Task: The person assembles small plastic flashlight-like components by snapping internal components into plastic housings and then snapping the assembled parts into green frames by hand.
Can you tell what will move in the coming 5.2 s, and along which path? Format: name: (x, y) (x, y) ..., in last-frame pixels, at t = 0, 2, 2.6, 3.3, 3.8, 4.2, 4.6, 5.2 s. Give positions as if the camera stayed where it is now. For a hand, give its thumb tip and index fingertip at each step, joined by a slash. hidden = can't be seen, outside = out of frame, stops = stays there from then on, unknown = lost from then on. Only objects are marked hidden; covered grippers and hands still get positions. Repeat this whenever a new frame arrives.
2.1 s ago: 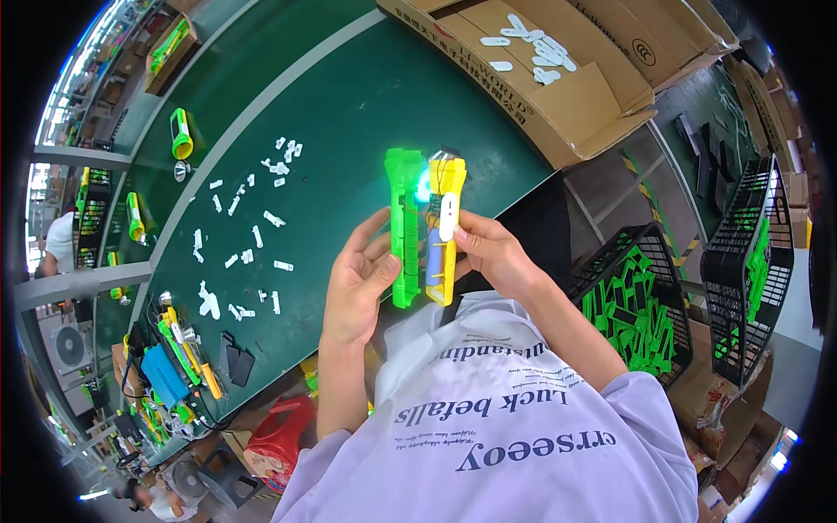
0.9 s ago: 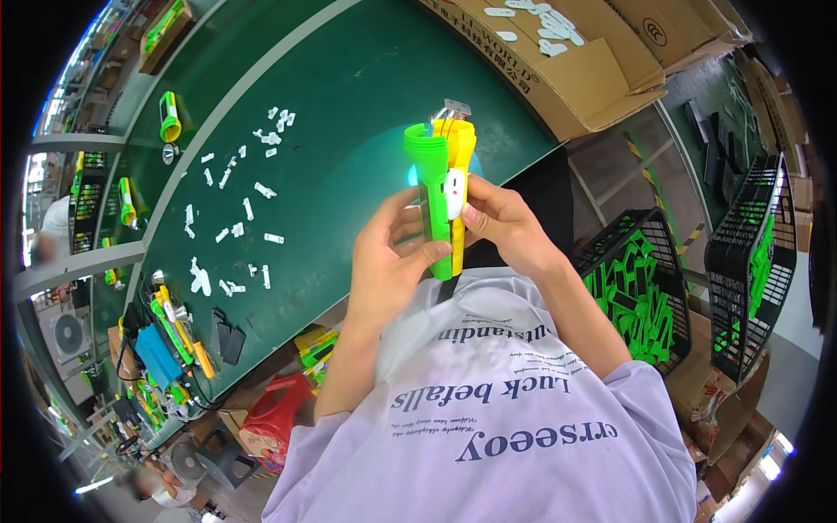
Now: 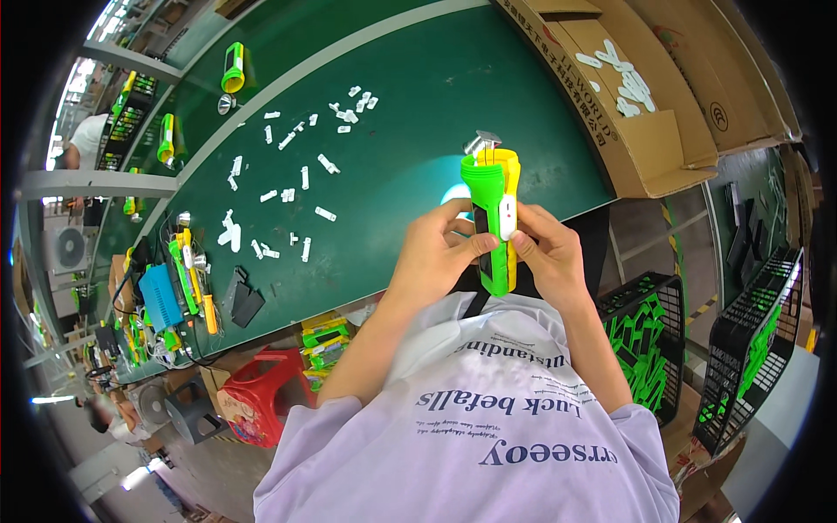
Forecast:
green flashlight housing half with solar panel: (488, 222) (546, 215) (529, 231) (534, 235) stops
yellow flashlight housing half with reflector: (510, 218) (531, 200) (511, 219) (515, 223) stops
white oval cover plate: (235, 238) (242, 238) (385, 220) (404, 221) (414, 207) (391, 194) (385, 189) (415, 195)
left hand: (497, 238)/(483, 214) (231, 245)/(222, 239) (382, 219)/(381, 214) (389, 231)/(396, 212) (405, 223)/(402, 213) (393, 205)/(385, 197) (382, 198)/(374, 190) (409, 210)/(412, 187)
right hand: (509, 235)/(502, 203) (513, 243)/(526, 202) (496, 261)/(509, 216) unknown

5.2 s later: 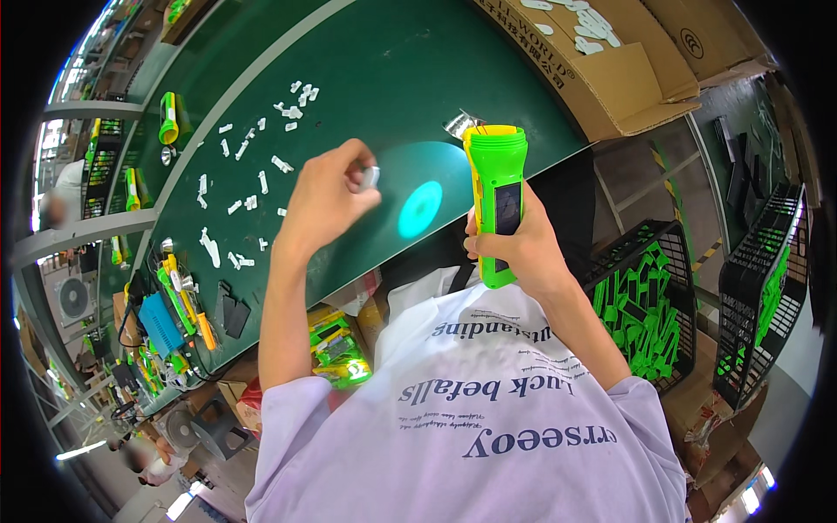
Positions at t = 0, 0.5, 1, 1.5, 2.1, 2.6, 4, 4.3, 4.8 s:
green flashlight housing half with solar panel: (501, 204) (506, 204) (510, 202) (493, 207) (488, 201) (475, 202) (627, 158) (592, 136) (547, 145)
yellow flashlight housing half with reflector: (476, 194) (482, 185) (487, 175) (463, 174) (455, 188) (448, 187) (603, 215) (574, 212) (539, 226)
white oval cover plate: (370, 177) (476, 195) (486, 192) (472, 196) hidden hidden (621, 228) (596, 215) (564, 226)
small white switch slider: hidden hidden hidden hidden hidden hidden (286, 111) (299, 128) (489, 227)
left hand: (368, 194)/(366, 169) (476, 214)/(469, 182) (484, 207)/(480, 186) (493, 197)/(475, 197) (499, 182)/(473, 169) (488, 179)/(468, 167) (291, 124)/(284, 117) (297, 133)/(297, 114) (493, 239)/(477, 221)
right hand: (469, 245)/(475, 189) (472, 247)/(479, 184) (477, 244)/(483, 180) (466, 242)/(473, 192) (458, 248)/(480, 216) (460, 254)/(483, 210) (592, 273)/(567, 234) (575, 264)/(538, 235) (549, 286)/(507, 258)

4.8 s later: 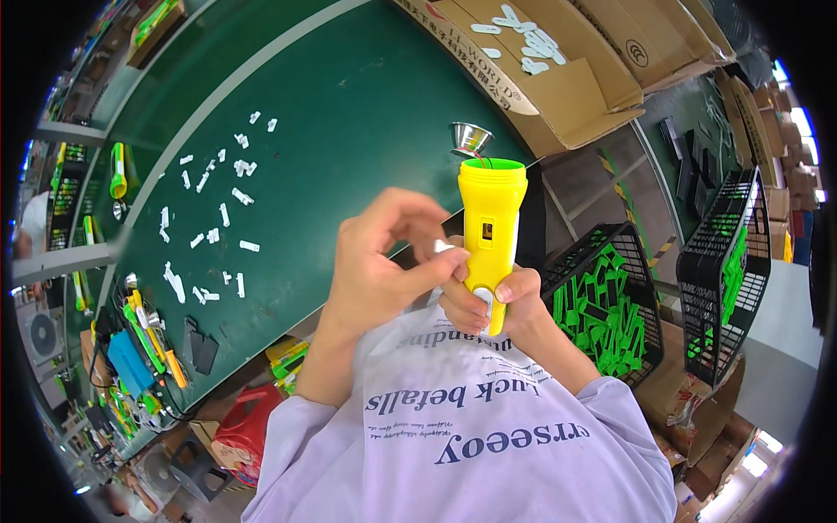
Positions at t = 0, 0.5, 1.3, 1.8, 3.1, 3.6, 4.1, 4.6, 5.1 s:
green flashlight housing half with solar panel: (493, 165) (497, 168) (485, 171) (439, 166) stops
yellow flashlight housing half with reflector: (490, 241) (493, 243) (488, 246) (454, 228) (457, 217) stops
white oval cover plate: (514, 238) (516, 241) (508, 244) (476, 229) (476, 215) stops
small white switch slider: (443, 246) (478, 240) (478, 235) hidden (453, 221) stops
left hand: (448, 256)/(432, 241) (464, 244)/(470, 235) (474, 239)/(450, 184) (455, 227)/(436, 176) (446, 230)/(442, 213) (448, 232)/(441, 221) (450, 229)/(440, 216) (434, 224)/(427, 221) (440, 218)/(429, 215)
right hand: (505, 295)/(463, 273) (503, 302)/(463, 279) (490, 305)/(457, 278) (449, 253)/(451, 248) (458, 234)/(465, 232) (464, 238)/(468, 215) stops

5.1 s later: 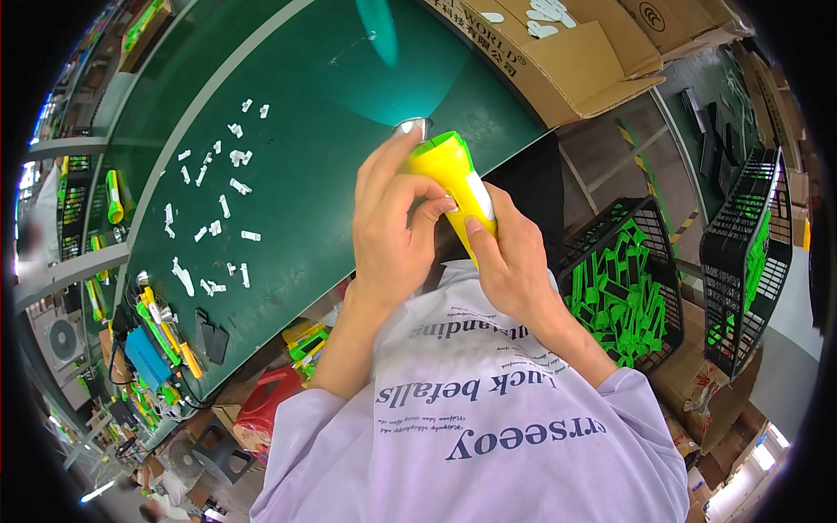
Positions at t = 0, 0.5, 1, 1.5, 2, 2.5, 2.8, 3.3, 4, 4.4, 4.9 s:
green flashlight housing half with solar panel: (446, 140) (443, 156) (449, 159) (451, 160) (444, 165) (447, 162) (445, 167) (407, 150) (192, 38) hidden hidden
yellow flashlight housing half with reflector: (460, 195) (456, 198) (459, 199) (461, 199) (457, 204) (459, 199) (456, 202) (439, 157) (202, 32) hidden hidden
left hand: (443, 198)/(429, 195) (447, 204)/(413, 160) (454, 210)/(431, 164) (451, 211)/(433, 164) (440, 213)/(429, 171) (446, 212)/(432, 167) (443, 218)/(423, 167) (399, 215)/(371, 199) (203, 38)/(192, 61) outside (634, 246)/(652, 232)
right hand: (469, 224)/(474, 198) (457, 228)/(486, 218) (462, 227)/(490, 219) (463, 227)/(491, 218) (461, 232)/(486, 214) (463, 229)/(488, 211) (463, 234)/(486, 214) (479, 157)/(472, 94) (471, 169)/(468, 139) (456, 155)/(461, 130) (771, 241)/(770, 241)

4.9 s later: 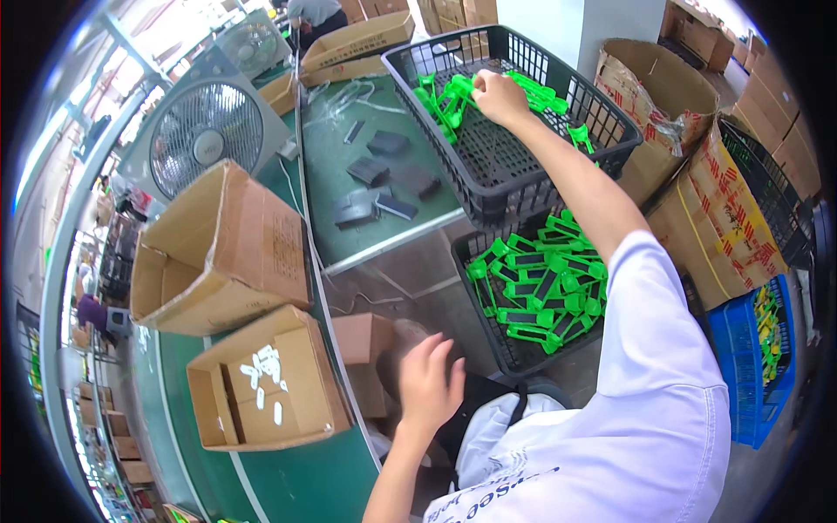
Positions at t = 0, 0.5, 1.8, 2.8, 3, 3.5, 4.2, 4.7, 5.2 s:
green plastic frame: (456, 105) (458, 122) (405, 264) (407, 269) (393, 263) (394, 263) (403, 265) (390, 262) (382, 268)
black rectangular solar panel: hidden hidden (393, 203) (385, 228) (375, 234) (384, 238) (392, 224) (372, 224) (361, 210)
left hand: (456, 361)/(444, 343) (455, 327)/(452, 315) (400, 295)/(413, 295) (402, 292)/(409, 292) (401, 290)/(405, 292) (399, 287)/(403, 290) (405, 283)/(410, 288) (400, 286)/(404, 289) (390, 290)/(395, 294)
right hand: (476, 95)/(478, 93) (459, 139)/(472, 139) (394, 210)/(405, 192) (391, 226)/(386, 219) (379, 229)/(373, 220) (375, 225)/(370, 218) (378, 208)/(381, 201) (376, 212)/(366, 202) (363, 201)/(359, 196)

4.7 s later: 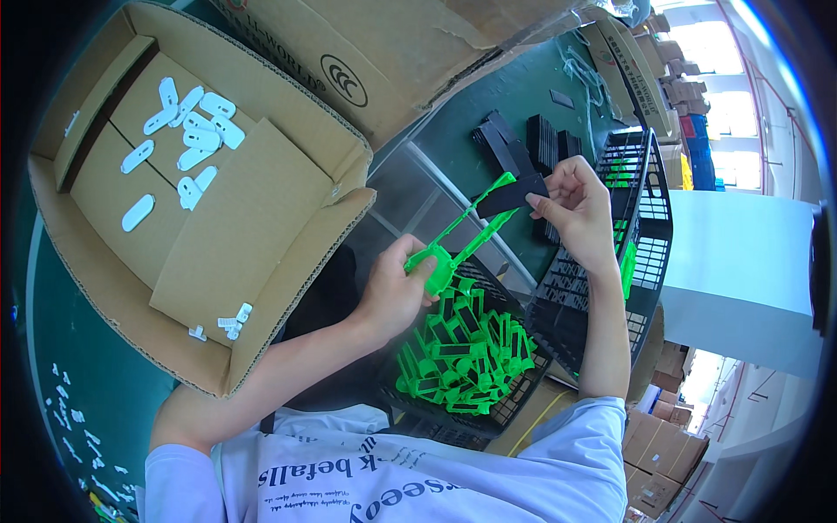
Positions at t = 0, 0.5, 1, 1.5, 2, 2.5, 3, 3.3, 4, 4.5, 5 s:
green plastic frame: (460, 231) (447, 222) (469, 225) (469, 230) (475, 238) (465, 248) (467, 249) (460, 245) hidden hidden hidden
black rectangular solar panel: (511, 195) (534, 181) (484, 222) (477, 224) (482, 234) (473, 245) (473, 247) (468, 240) hidden hidden hidden
left hand: (434, 258)/(432, 264) (424, 249)/(418, 253) (438, 249)/(440, 255) (435, 250)/(437, 257) (439, 253)/(434, 257) (444, 258)/(421, 271) (444, 257)/(417, 271) (441, 254)/(414, 268) (422, 235)/(418, 258) (420, 253)/(421, 265) (419, 257)/(418, 266)
right hand: (531, 199)/(543, 183) (551, 186)/(555, 177) (511, 213)/(515, 201) (507, 209)/(515, 201) (507, 220)/(537, 214) (500, 236)/(535, 228) (506, 236)/(525, 229) (508, 222)/(505, 213) (526, 209)/(527, 202) (640, 176)/(643, 176) (623, 212)/(623, 214)

